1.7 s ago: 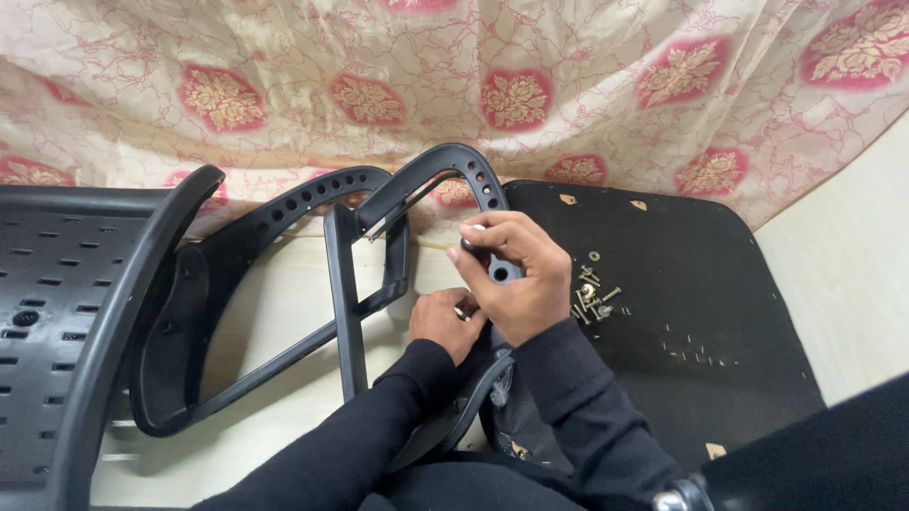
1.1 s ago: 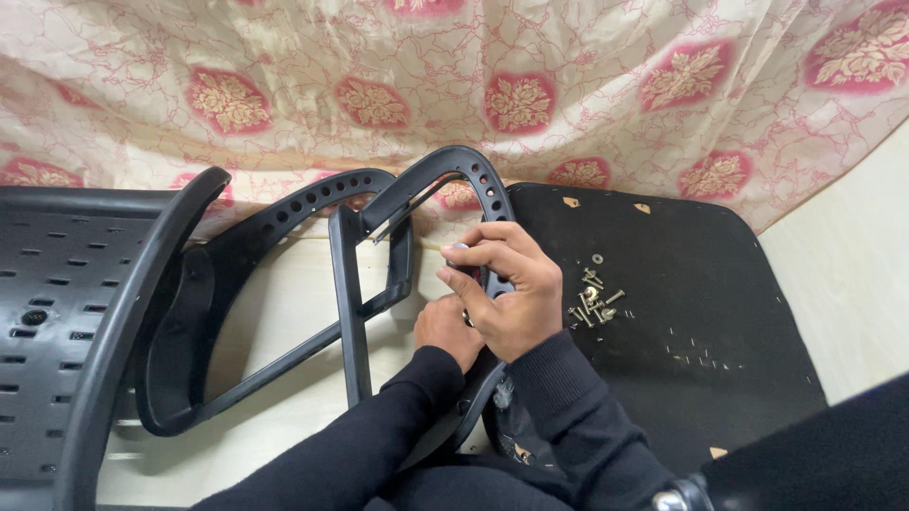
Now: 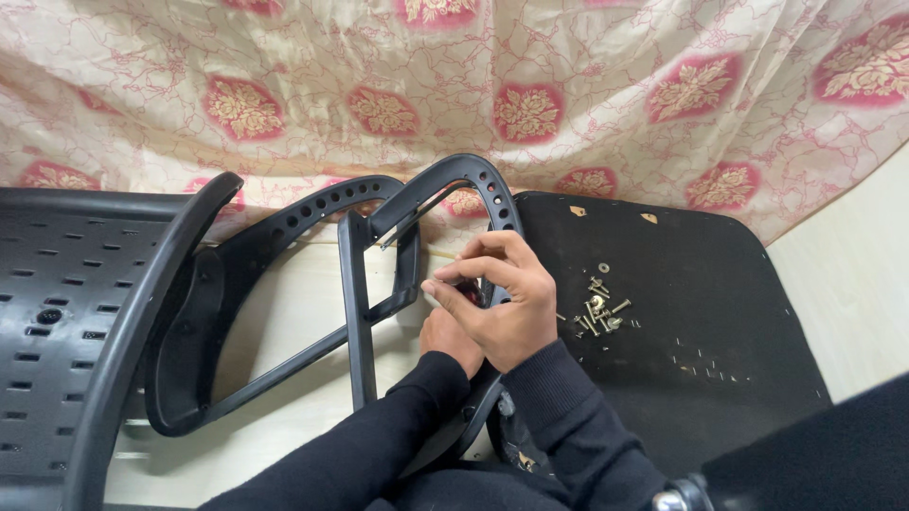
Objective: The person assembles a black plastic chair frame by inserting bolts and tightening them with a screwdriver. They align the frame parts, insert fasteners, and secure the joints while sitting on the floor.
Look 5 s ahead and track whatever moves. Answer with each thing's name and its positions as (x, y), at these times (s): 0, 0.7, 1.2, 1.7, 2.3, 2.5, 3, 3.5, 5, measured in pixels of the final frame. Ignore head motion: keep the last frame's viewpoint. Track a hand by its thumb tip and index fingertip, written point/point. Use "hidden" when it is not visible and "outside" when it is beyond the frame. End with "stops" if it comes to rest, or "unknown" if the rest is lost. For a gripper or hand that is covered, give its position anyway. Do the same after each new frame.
screwdriver with dark red handle and silver cap: (462, 291) (469, 283) (464, 276) (471, 270) (476, 265) (475, 267) (477, 255) (476, 266) (472, 276)
left hand: (495, 308)/(475, 299) (493, 306)/(476, 305) (497, 315)/(479, 321) (495, 320)/(484, 319) stops
right hand: (434, 287)/(443, 268) (429, 287)/(459, 270) (445, 278)/(447, 252) (455, 268)/(450, 241) (466, 260)/(460, 238) (458, 264)/(453, 239) (472, 258)/(473, 230) (455, 266)/(469, 250) (442, 277)/(452, 252)

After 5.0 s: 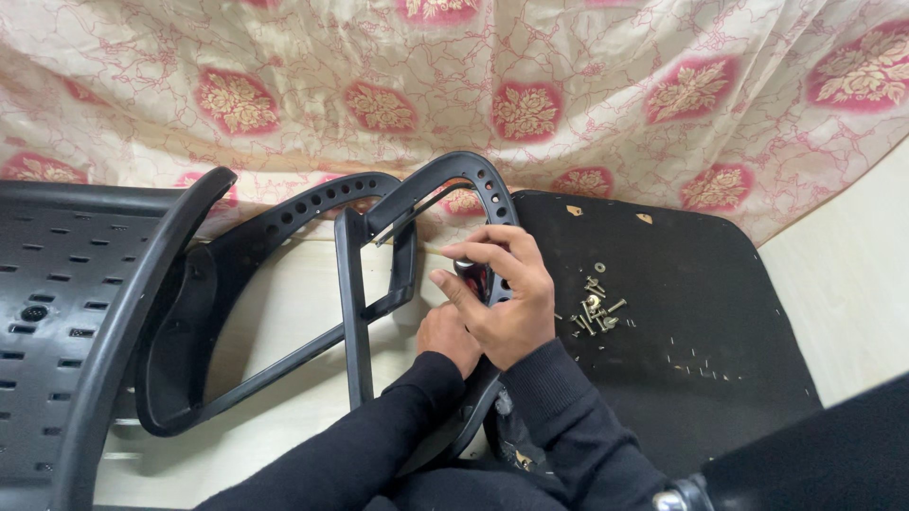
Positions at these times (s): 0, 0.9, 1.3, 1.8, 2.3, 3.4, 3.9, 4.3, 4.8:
screwdriver with dark red handle and silver cap: (472, 275) (476, 265) (477, 268) (464, 274) (473, 267) (476, 258) (492, 262) (495, 262) (484, 259)
left hand: (494, 322)/(476, 321) (494, 327)/(480, 322) (498, 329)/(476, 322) (495, 321)/(477, 320) (497, 330)/(479, 319) (499, 329)/(485, 314) (494, 312)/(494, 301) (494, 308)/(490, 294) (487, 329)/(484, 319)
right hand: (441, 276)/(452, 251) (463, 261)/(460, 243) (452, 268)/(475, 253) (447, 277)/(453, 254) (459, 264)/(460, 244) (473, 256)/(473, 239) (464, 261)/(489, 240) (466, 260)/(490, 235) (474, 263)/(473, 237)

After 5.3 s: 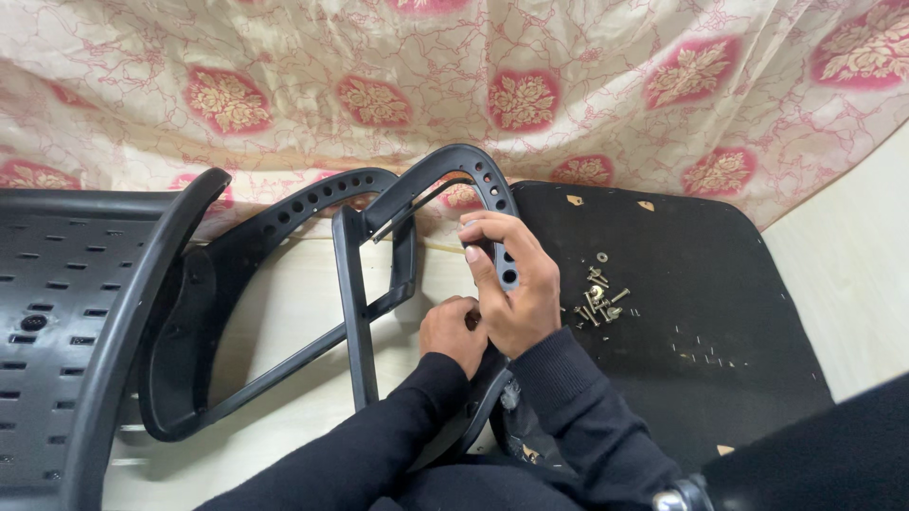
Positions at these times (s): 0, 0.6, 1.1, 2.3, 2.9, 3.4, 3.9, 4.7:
screwdriver with dark red handle and silver cap: (479, 250) (471, 259) (473, 273) (495, 240) (497, 248) (496, 254) (487, 248) (497, 253)
left hand: (484, 318)/(480, 318) (501, 322)/(484, 318) (482, 339)/(469, 351) (477, 332)/(470, 365) stops
right hand: (471, 249)/(469, 232) (453, 257)/(467, 241) (444, 263)/(467, 250) (478, 235)/(497, 222) (474, 240)/(499, 240) (469, 247)/(491, 239) (476, 241)/(477, 229) (471, 248)/(490, 238)

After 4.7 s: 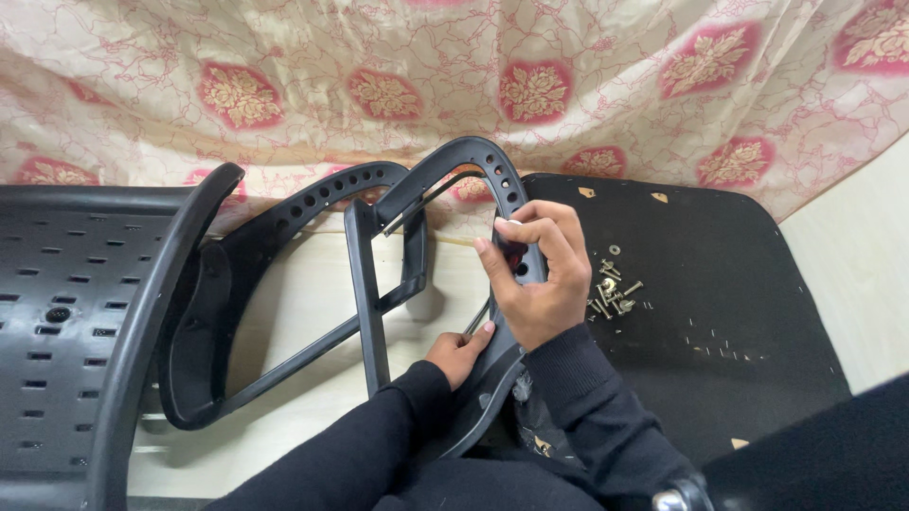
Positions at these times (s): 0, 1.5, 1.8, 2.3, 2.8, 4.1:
screwdriver with dark red handle and silver cap: (508, 247) (501, 241) (500, 247) (494, 256) (496, 241) (479, 254)
left hand: (491, 327)/(483, 361) (493, 327)/(487, 363) (492, 328)/(486, 364) (492, 327)/(490, 360) (493, 326)/(486, 358) (503, 307)/(493, 302)
right hand: (482, 242)/(502, 232) (495, 234)/(504, 226) (479, 240)/(499, 233) (465, 252)/(491, 235) (493, 235)/(493, 221) (458, 253)/(477, 239)

